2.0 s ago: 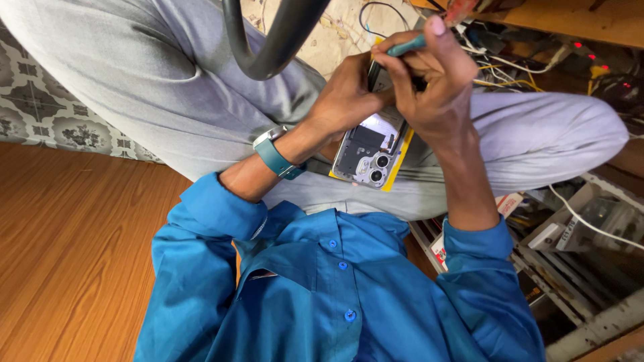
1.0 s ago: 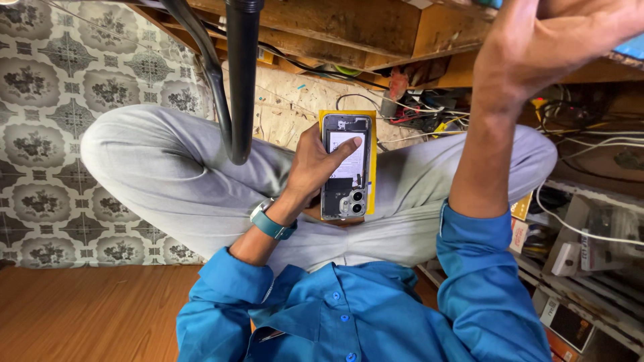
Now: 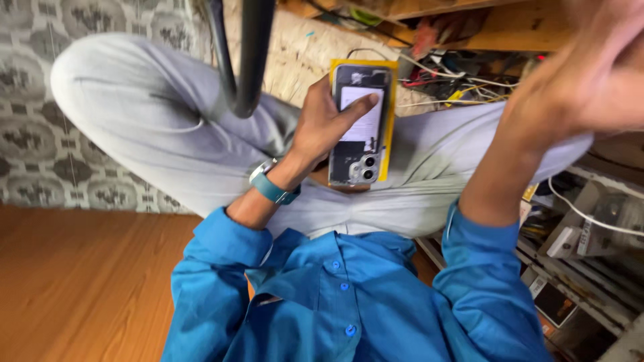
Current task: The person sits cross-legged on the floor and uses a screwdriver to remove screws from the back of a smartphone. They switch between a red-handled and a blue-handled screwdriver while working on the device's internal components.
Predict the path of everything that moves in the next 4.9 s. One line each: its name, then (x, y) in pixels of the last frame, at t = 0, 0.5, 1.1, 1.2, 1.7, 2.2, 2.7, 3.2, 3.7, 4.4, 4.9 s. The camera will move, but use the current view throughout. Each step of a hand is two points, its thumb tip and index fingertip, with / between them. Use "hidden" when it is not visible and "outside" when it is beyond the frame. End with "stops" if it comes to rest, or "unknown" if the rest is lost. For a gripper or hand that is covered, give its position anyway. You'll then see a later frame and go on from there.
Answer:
opened smartphone with yellow box: (360, 124) (360, 112) (356, 112) (355, 112) (354, 112) stops
blue precision screwdriver: hidden (421, 57) (419, 51) (418, 52) (415, 49) (417, 45) (417, 44) (416, 47) (414, 56) (416, 52) (417, 49)
left hand: (372, 100)/(366, 83) (374, 90)/(367, 70) (372, 91)/(359, 73) (373, 93)/(357, 77) (371, 92)/(357, 75) (372, 91)/(360, 71) (370, 90)/(359, 71) (355, 65)/(359, 69) (351, 64)/(359, 74) (365, 85)/(357, 76) (370, 91)/(358, 69)
right hand: outside (396, 68)/(478, 52) (393, 60)/(479, 49) (392, 60)/(479, 49) (389, 59)/(475, 47) (389, 55)/(475, 39) (388, 55)/(474, 39) (387, 57)/(474, 43) (386, 63)/(473, 53) (389, 61)/(476, 52) (390, 57)/(478, 42)

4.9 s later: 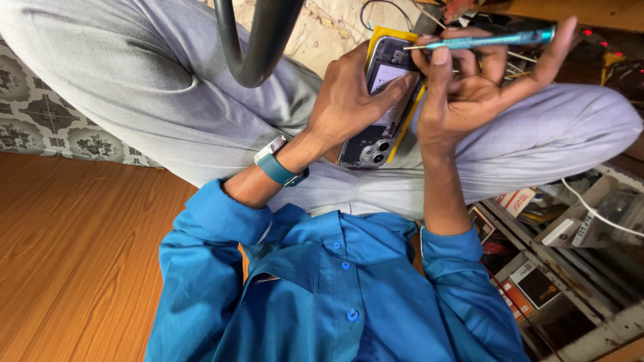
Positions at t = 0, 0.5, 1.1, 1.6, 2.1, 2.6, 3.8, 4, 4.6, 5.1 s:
opened smartphone with yellow box: (381, 101) (382, 101) (380, 100) (378, 101) (379, 100) (380, 97) (380, 100) (380, 101) (379, 107) (377, 117)
blue precision screwdriver: (481, 42) (480, 48) (484, 43) (480, 44) (480, 42) (482, 35) (480, 44) (476, 46) (423, 56) (422, 43)
left hand: (409, 82)/(398, 53) (409, 81)/(397, 52) (409, 81)/(399, 48) (408, 80)/(397, 49) (408, 80)/(396, 50) (411, 78)/(399, 47) (398, 54)/(393, 55) (395, 65)/(392, 54) (397, 85)/(389, 60) (391, 82)/(387, 63)
right hand: (443, 46)/(562, 47) (441, 48)/(561, 62) (444, 46)/(566, 53) (442, 47)/(561, 53) (441, 48)/(560, 52) (442, 40)/(562, 44) (439, 49)/(559, 57) (437, 48)/(555, 59) (406, 56)/(453, 44) (400, 48)/(453, 25)

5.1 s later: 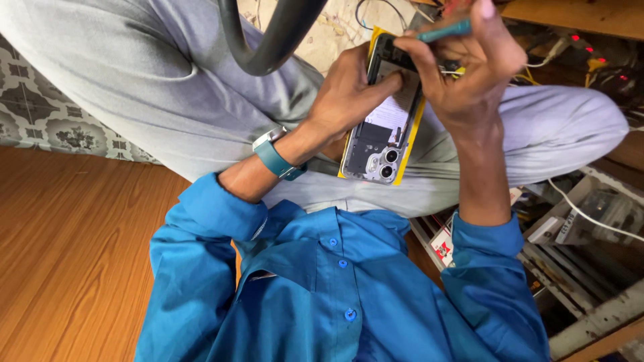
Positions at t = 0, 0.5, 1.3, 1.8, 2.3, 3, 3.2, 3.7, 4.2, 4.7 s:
opened smartphone with yellow box: (382, 111) (384, 114) (384, 110) (394, 105) (403, 102) (402, 95) (403, 84) stops
blue precision screwdriver: (439, 33) (438, 34) (454, 33) (443, 35) (560, 15) outside (617, 58) (522, 38) stops
left hand: (398, 76)/(394, 56) (397, 83)/(391, 66) (398, 78)/(390, 60) (407, 68)/(403, 45) (423, 64)/(419, 49) (415, 62)/(417, 41) (417, 56)/(413, 37) (423, 61)/(416, 34) stops
right hand: (412, 40)/(475, 14) (413, 35)/(477, 2) (423, 35)/(502, 13) (420, 37)/(465, 4) outside outside (560, 40)/outside (475, 38)/(600, 48) stops

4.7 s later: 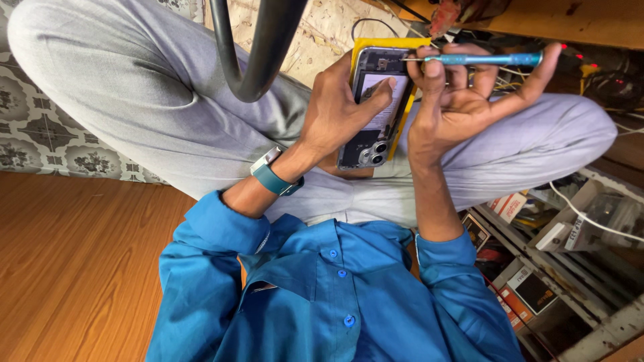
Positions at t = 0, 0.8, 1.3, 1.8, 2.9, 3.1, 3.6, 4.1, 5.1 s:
blue precision screwdriver: (474, 59) (471, 58) (469, 66) (464, 76) (465, 57) (466, 62) (462, 59) (470, 70) (465, 71)
left hand: (391, 84)/(383, 60) (389, 86)/(381, 62) (386, 72)/(383, 62) (387, 64)/(387, 64) (389, 69)/(381, 64) (389, 70)/(380, 69) (385, 66)/(382, 71) (393, 71)/(386, 69) (388, 71)/(381, 68)
right hand: (434, 60)/(548, 66) (432, 60)/(545, 66) (427, 67)/(543, 75) (425, 75)/(540, 90) (426, 62)/(534, 61) (427, 65)/(533, 67) (425, 61)/(529, 62) (436, 66)/(542, 77) (427, 69)/(535, 80)

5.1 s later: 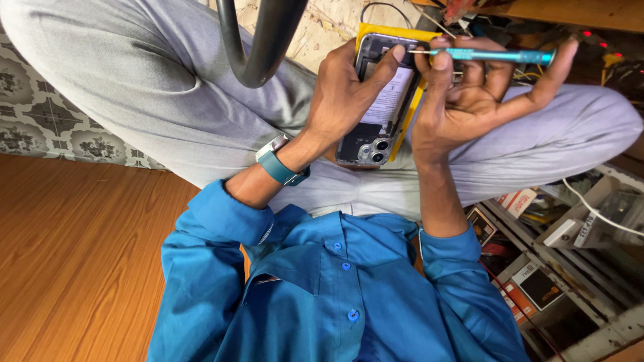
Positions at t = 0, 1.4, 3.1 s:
opened smartphone with yellow box: (381, 99) (382, 108) (397, 129)
blue precision screwdriver: (484, 55) (444, 37) hidden
left hand: (400, 55)/(392, 52) (394, 83)/(390, 60) (419, 101)/(419, 81)
right hand: (443, 53)/(563, 67) (415, 49)/(485, 13) outside

